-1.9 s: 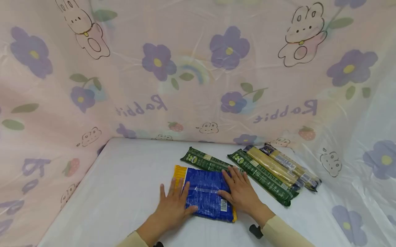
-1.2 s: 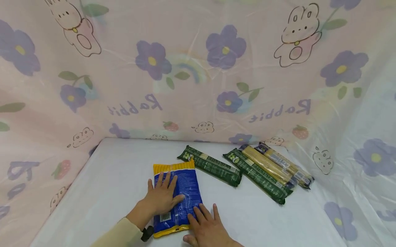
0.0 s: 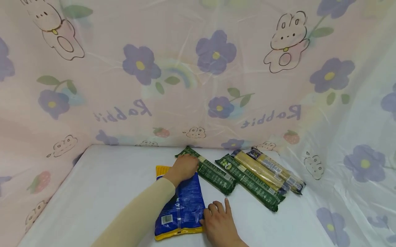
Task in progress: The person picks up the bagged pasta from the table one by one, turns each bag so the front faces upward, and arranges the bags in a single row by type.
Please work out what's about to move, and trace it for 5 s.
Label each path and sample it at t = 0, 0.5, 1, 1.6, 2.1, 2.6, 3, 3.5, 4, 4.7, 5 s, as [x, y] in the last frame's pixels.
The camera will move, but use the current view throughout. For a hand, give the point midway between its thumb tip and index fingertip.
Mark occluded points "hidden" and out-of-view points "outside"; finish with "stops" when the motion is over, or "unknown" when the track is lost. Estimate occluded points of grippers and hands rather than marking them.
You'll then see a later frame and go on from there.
blue and yellow orecchiette bag: [179, 201] [179, 201] [178, 195] [176, 185] [182, 183] [188, 187] [185, 188] [194, 192] [189, 194] [186, 195] [182, 194]
left hand: [198, 167] [197, 164] [191, 156] [181, 144] [177, 141] [178, 144] [181, 148] [194, 151] [185, 154] [179, 158] [171, 160]
right hand: [205, 221] [208, 223] [208, 219] [205, 211] [210, 204] [209, 205] [200, 207] [200, 215] [191, 217] [179, 221] [185, 217]

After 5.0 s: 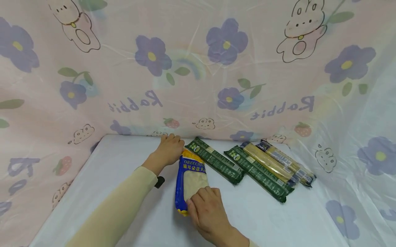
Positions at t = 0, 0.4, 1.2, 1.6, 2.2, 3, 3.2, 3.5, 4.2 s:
blue and yellow orecchiette bag: [192, 183] [185, 189] [175, 189] [173, 187] [131, 176] [122, 176] [118, 177] stops
green Olivoila spaghetti bag: [216, 160] [216, 160] [216, 160] [214, 159] [212, 160] [210, 168] [206, 175] [200, 187] [200, 191]
left hand: [182, 151] [169, 158] [173, 158] [197, 188] [149, 178] [143, 175] [168, 171] [202, 174] [203, 156]
right hand: [195, 204] [206, 205] [199, 201] [225, 173] [227, 171] [215, 186] [205, 197] [201, 211] [213, 217]

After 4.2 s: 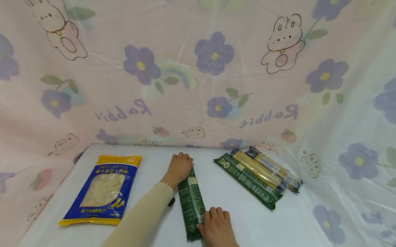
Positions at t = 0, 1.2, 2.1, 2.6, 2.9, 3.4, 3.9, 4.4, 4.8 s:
green Olivoila spaghetti bag: [190, 200] [189, 198] [188, 197] [199, 180] [199, 182] [199, 186] [194, 186] [192, 188] [189, 193]
left hand: [193, 164] [186, 160] [184, 156] [196, 142] [201, 145] [201, 149] [196, 146] [188, 146] [182, 153]
right hand: [204, 227] [206, 227] [205, 227] [207, 215] [206, 220] [201, 224] [203, 213] [203, 214] [202, 219]

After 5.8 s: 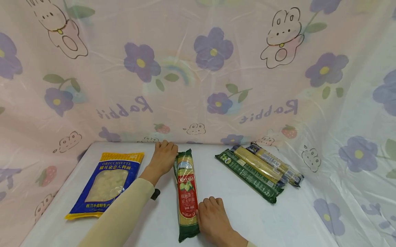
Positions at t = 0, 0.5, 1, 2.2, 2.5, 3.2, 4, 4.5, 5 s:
green Olivoila spaghetti bag: [187, 193] [185, 193] [182, 191] [177, 192] [164, 189] [150, 186] stops
green Olivoila spaghetti bag: [249, 176] [249, 176] [249, 176] [249, 176] [248, 175] [246, 174] [200, 179] [196, 189] [197, 192]
left hand: [178, 153] [176, 153] [174, 152] [195, 193] [179, 192] [166, 189] [196, 178] [192, 173] [195, 158]
right hand: [201, 214] [199, 213] [195, 213] [241, 176] [248, 177] [243, 178] [207, 193] [202, 209] [215, 217]

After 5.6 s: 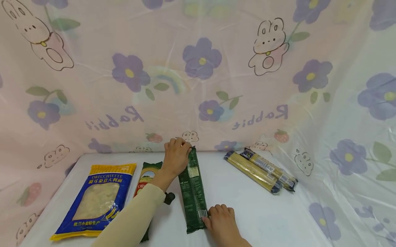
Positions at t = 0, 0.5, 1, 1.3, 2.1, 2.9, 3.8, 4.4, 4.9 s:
green Olivoila spaghetti bag: [192, 189] [194, 179] [196, 182] [193, 182] [189, 189] [179, 198] [173, 198] [171, 200] [170, 199]
left hand: [193, 148] [188, 142] [196, 148] [191, 149] [178, 152] [177, 159] [183, 188] [181, 197] [180, 199]
right hand: [208, 220] [205, 214] [198, 219] [205, 211] [202, 216] [188, 224] [187, 215] [248, 177] [253, 179]

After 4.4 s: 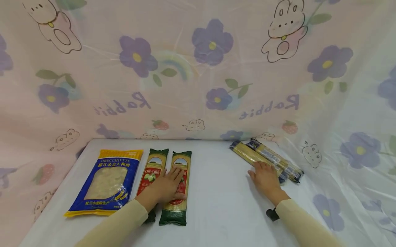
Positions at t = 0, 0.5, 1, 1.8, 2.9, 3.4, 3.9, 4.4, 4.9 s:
clear La Sicilia spaghetti bag: [257, 161] [254, 162] [239, 169] [214, 187] [217, 177] [228, 166] [219, 171] [212, 170] [207, 178]
left hand: [186, 185] [185, 186] [185, 185] [212, 177] [215, 140] [230, 135] [222, 140] [207, 138] [200, 139]
right hand: [254, 168] [258, 170] [242, 182] [224, 204] [227, 210] [230, 202] [222, 205] [221, 197] [218, 204]

